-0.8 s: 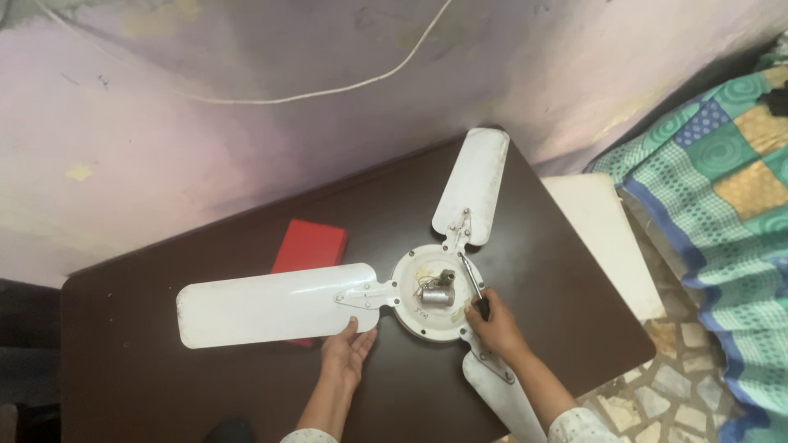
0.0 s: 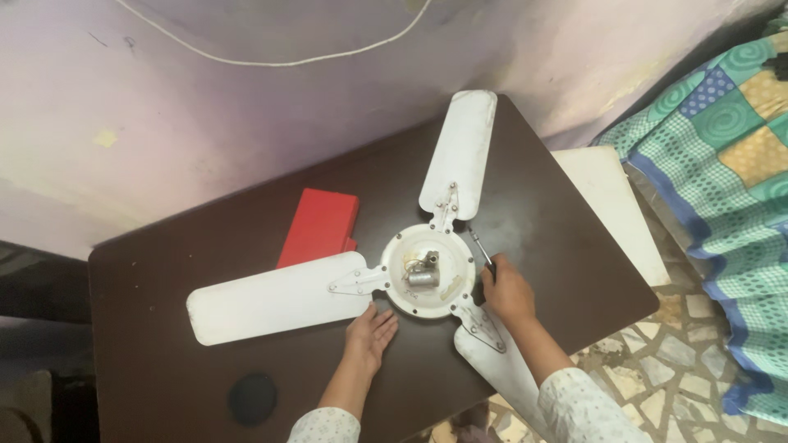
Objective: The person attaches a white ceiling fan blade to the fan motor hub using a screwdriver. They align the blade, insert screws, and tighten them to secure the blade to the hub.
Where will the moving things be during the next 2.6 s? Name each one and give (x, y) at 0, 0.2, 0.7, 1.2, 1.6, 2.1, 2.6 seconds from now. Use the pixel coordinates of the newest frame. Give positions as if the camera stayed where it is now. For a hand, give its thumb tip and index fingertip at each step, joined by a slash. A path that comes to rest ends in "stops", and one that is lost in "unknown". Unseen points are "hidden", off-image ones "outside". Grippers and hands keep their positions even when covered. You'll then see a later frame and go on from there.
black-handled screwdriver: (488, 260) (490, 262) (503, 263) (498, 240) stops
left hand: (371, 304)/(377, 307) (403, 306)/(397, 306) (411, 304)/(402, 312) (407, 307)/(406, 314) (412, 311)/(411, 317) (408, 311)/(407, 317) (409, 302)/(407, 305)
right hand: (484, 271)/(493, 269) (493, 280)/(495, 261) (492, 288)/(493, 266) (457, 323)/(472, 272) (463, 315)/(472, 269) (463, 313)/(468, 275) (454, 305)/(468, 267)

